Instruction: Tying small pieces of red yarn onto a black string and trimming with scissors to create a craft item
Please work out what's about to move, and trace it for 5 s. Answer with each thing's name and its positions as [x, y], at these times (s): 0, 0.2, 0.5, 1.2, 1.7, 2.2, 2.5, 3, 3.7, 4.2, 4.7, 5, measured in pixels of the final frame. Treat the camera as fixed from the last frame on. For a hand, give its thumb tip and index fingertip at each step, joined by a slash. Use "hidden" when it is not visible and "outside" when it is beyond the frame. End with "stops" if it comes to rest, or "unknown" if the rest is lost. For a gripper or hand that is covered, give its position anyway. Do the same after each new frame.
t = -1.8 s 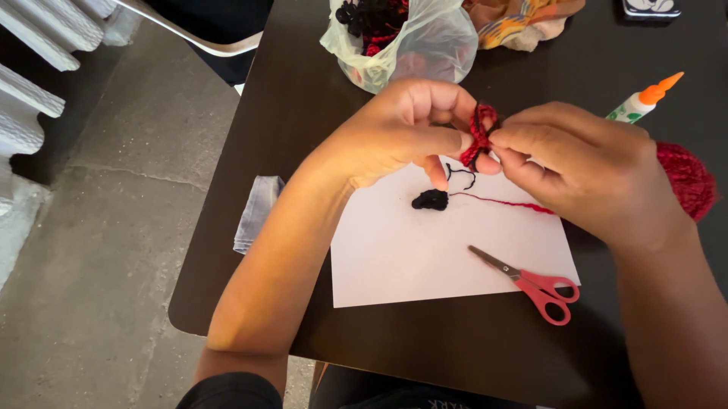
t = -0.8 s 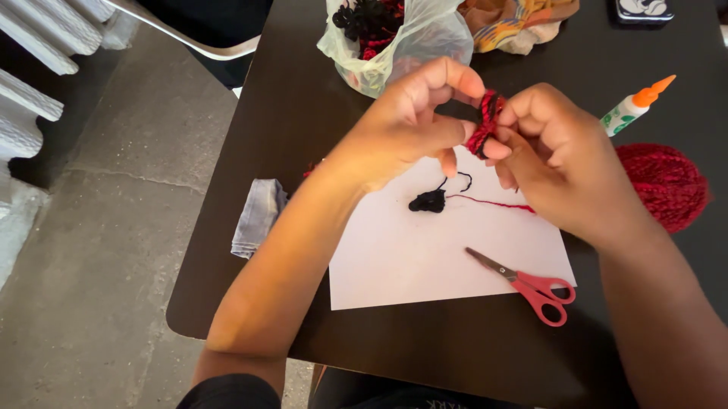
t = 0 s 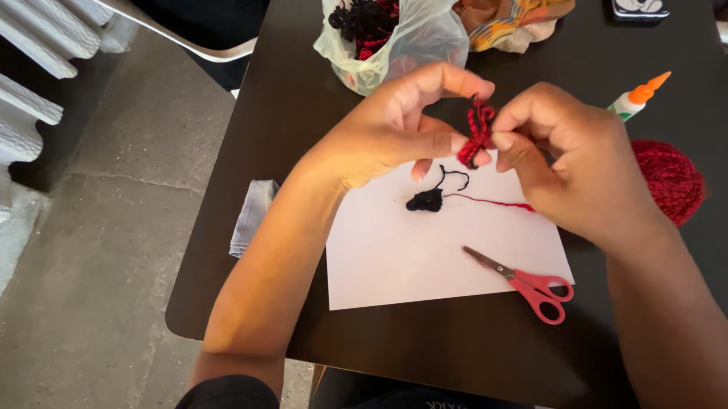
small red and black yarn bundle: [477, 134] [477, 136] [489, 115] [477, 105] [475, 105] [499, 130] [499, 119] [505, 122] [504, 131] [492, 102] [491, 101] [492, 96]
left hand: [459, 148]/[484, 98] [468, 159]/[487, 86] [491, 132]/[492, 113] [467, 120]/[454, 134] [471, 118]/[472, 124] [489, 147]/[495, 91] [501, 163]/[507, 87] [487, 112]/[492, 116] [489, 118]/[493, 120] [490, 107]/[474, 54] [479, 117]/[488, 101] [476, 115]/[485, 95]
right hand: [513, 139]/[505, 148] [518, 142]/[508, 151] [519, 126]/[511, 131] [509, 136]/[503, 149] [498, 140]/[489, 146] [529, 104]/[501, 103] [532, 98]/[506, 100] [482, 131]/[509, 118] [496, 140]/[507, 131] [515, 109]/[508, 114] [521, 111]/[508, 125] [511, 121]/[494, 126]

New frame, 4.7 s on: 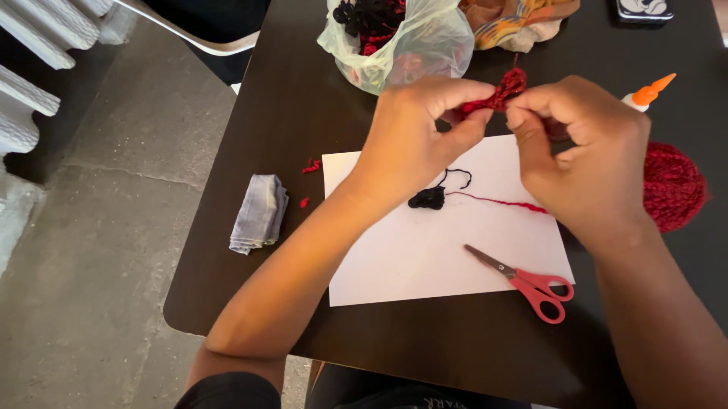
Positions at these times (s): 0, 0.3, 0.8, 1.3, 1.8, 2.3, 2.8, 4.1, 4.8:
small red and black yarn bundle: [497, 98] [498, 93] [499, 89] [501, 101] [494, 96] [494, 88] [504, 93] [501, 99] [479, 116]
left hand: [485, 114]/[494, 98] [482, 112]/[492, 92] [469, 106]/[487, 78] [494, 119]/[504, 102] [479, 109]/[499, 101] [485, 102]/[500, 95] [488, 105]/[505, 100] [467, 114]/[472, 127] [462, 103]/[472, 116]
right hand: [527, 109]/[514, 122] [517, 118]/[499, 123] [513, 119]/[487, 100] [503, 137]/[502, 131] [513, 129]/[508, 123] [515, 131]/[511, 118] [501, 129]/[499, 125] [501, 109]/[510, 125] [494, 123]/[494, 139]

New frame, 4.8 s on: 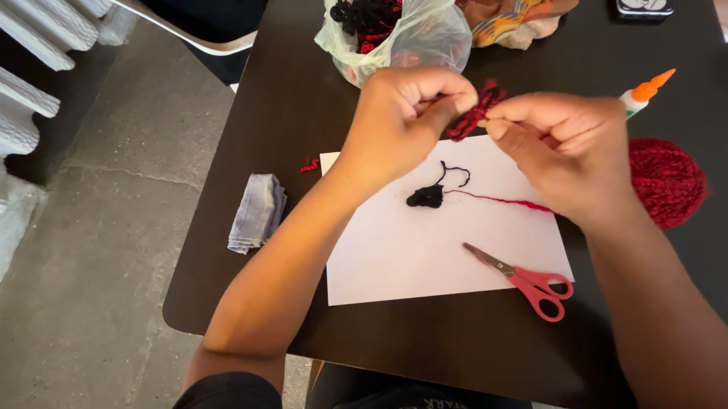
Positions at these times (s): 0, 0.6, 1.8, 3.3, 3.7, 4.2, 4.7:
small red and black yarn bundle: [477, 112] [488, 102] [513, 115] [491, 101] [490, 96] [488, 81] [489, 109]
left hand: [460, 99]/[470, 113] [488, 107]/[477, 120] [486, 121]/[495, 113] [479, 112]/[476, 125] [479, 106]/[474, 109] [470, 93]/[478, 91] [479, 113]/[494, 101]
right hand: [493, 119]/[492, 135] [503, 111]/[497, 125] [513, 124]/[512, 97] [487, 111]/[489, 118] [494, 107]/[491, 119] [496, 111]/[489, 113] [530, 111]/[500, 118]

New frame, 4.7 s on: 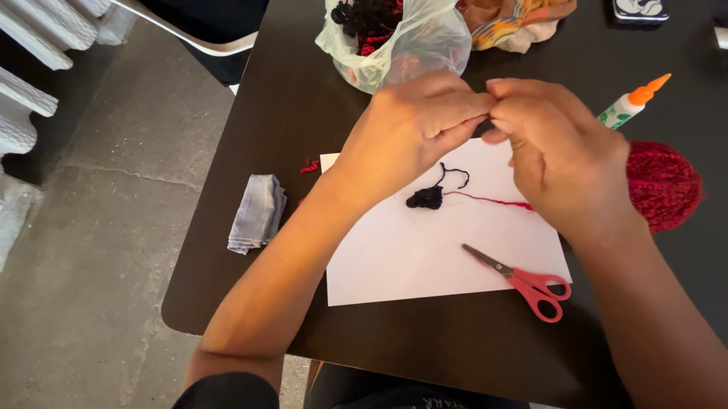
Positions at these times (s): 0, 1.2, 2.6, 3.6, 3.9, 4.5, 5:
small red and black yarn bundle: [489, 111] [472, 129] [501, 115] [494, 103] [499, 122] [498, 122] [505, 115]
left hand: [480, 115]/[494, 103] [463, 128]/[485, 129] [490, 112]/[494, 111] [482, 103]/[493, 99] [486, 109]/[494, 103] [492, 109]/[500, 108] [493, 100]/[493, 112]
right hand: [529, 114]/[500, 120] [508, 117]/[490, 119] [512, 93]/[509, 101] [487, 119]/[502, 113] [502, 102]/[504, 105] [493, 115]/[504, 96] [525, 96]/[514, 111]

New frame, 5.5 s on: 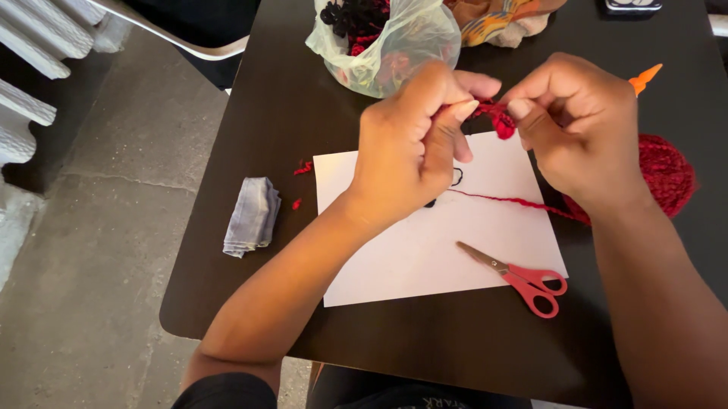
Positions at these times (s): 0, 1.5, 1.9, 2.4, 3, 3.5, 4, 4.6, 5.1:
small red and black yarn bundle: [495, 116] [443, 141] [461, 157] [483, 115] [481, 103] [497, 99] [487, 110] [471, 112] [452, 87]
left hand: [446, 111]/[454, 127] [440, 79]/[439, 104] [479, 100]/[484, 122] [473, 87]/[488, 93] [463, 77]/[473, 62] [466, 103]/[466, 27] [453, 109]/[436, 128] [449, 115]/[454, 117] [434, 91]/[441, 89]
right hand: [517, 97]/[517, 118] [475, 146]/[473, 172] [503, 93]/[504, 106] [592, 54]/[507, 52] [487, 102]/[500, 107] [480, 105]/[488, 112] [482, 120]/[487, 120] [473, 123]/[479, 123] [488, 118]/[476, 96]

